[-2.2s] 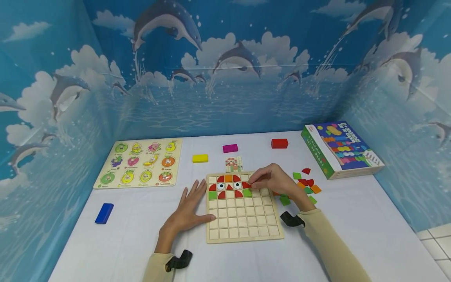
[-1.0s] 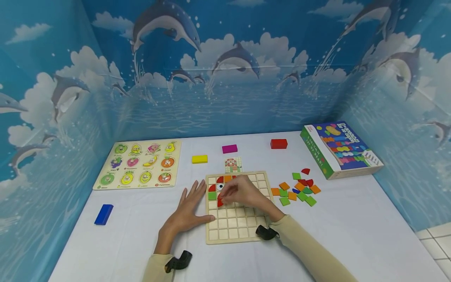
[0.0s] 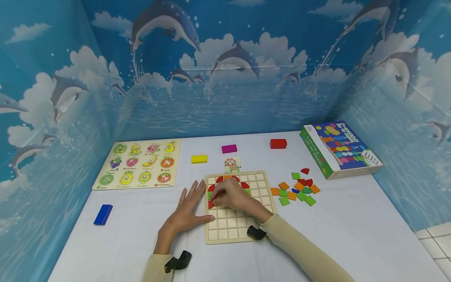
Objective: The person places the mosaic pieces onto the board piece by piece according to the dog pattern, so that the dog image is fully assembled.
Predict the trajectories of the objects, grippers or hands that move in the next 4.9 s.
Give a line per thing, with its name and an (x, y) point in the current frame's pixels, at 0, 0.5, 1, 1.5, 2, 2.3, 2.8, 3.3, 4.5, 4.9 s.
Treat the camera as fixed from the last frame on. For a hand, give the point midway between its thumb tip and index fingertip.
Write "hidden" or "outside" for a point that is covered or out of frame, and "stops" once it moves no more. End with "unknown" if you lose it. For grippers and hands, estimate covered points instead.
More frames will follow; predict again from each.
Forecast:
red quarter-circle mosaic tile: (305, 171) (305, 171) (305, 171) (305, 171) (305, 171) (305, 171) (306, 170) (278, 174) (226, 204) (223, 204)
right hand: (219, 202) (222, 201) (228, 198) (280, 175) (312, 170) (310, 171) (309, 172) (283, 177) (234, 205) (228, 202)

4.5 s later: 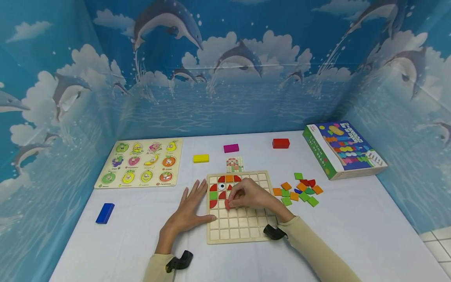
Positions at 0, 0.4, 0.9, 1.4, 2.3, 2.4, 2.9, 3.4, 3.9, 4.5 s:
orange square mosaic tile: (286, 186) (286, 186) (286, 186) (286, 186) (286, 186) (286, 186) (286, 186) (285, 186) (287, 185) (262, 189)
right hand: (236, 205) (230, 202) (228, 204) (228, 204) (229, 201) (234, 195) (287, 182) (294, 186) (295, 185) (270, 188)

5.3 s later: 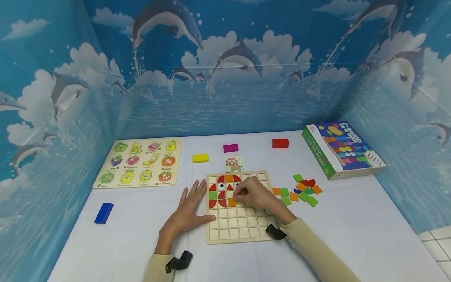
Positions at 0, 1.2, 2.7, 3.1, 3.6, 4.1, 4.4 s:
right hand: (240, 200) (231, 205) (229, 197) (229, 197) (229, 196) (248, 185) (266, 177)

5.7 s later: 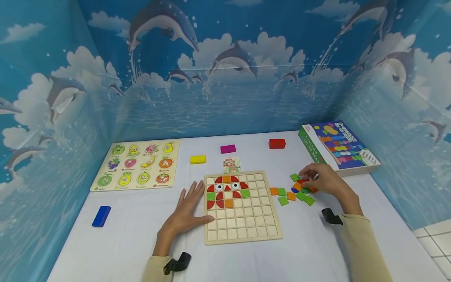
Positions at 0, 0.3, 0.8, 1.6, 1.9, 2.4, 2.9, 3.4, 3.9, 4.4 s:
red quarter-circle mosaic tile: (301, 182) (302, 181) (301, 179) (277, 178) (265, 182) (243, 193) (238, 201) stops
right hand: (306, 181) (308, 182) (305, 181) (284, 176) (270, 182) (250, 197) (246, 202) stops

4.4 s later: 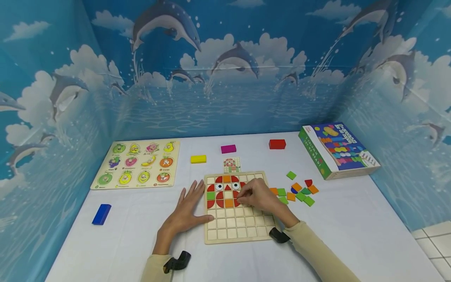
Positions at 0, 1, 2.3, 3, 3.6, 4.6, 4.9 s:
red quarter-circle mosaic tile: (309, 183) (309, 183) (309, 183) (309, 185) (291, 185) (263, 191) (256, 195)
right hand: (244, 201) (252, 194) (313, 184) (315, 186) (292, 187) (268, 192) (262, 197)

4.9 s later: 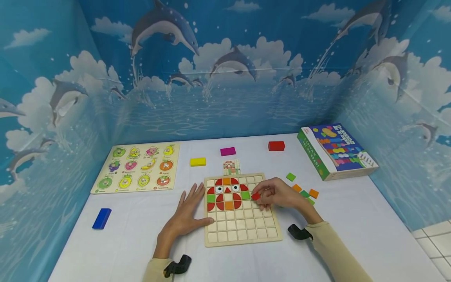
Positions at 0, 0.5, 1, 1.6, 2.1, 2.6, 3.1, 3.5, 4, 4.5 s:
red quarter-circle mosaic tile: (256, 197) (251, 200) (248, 202) stops
right hand: (262, 199) (258, 203) (256, 203) (253, 202) (253, 204) (278, 180) (296, 178) stops

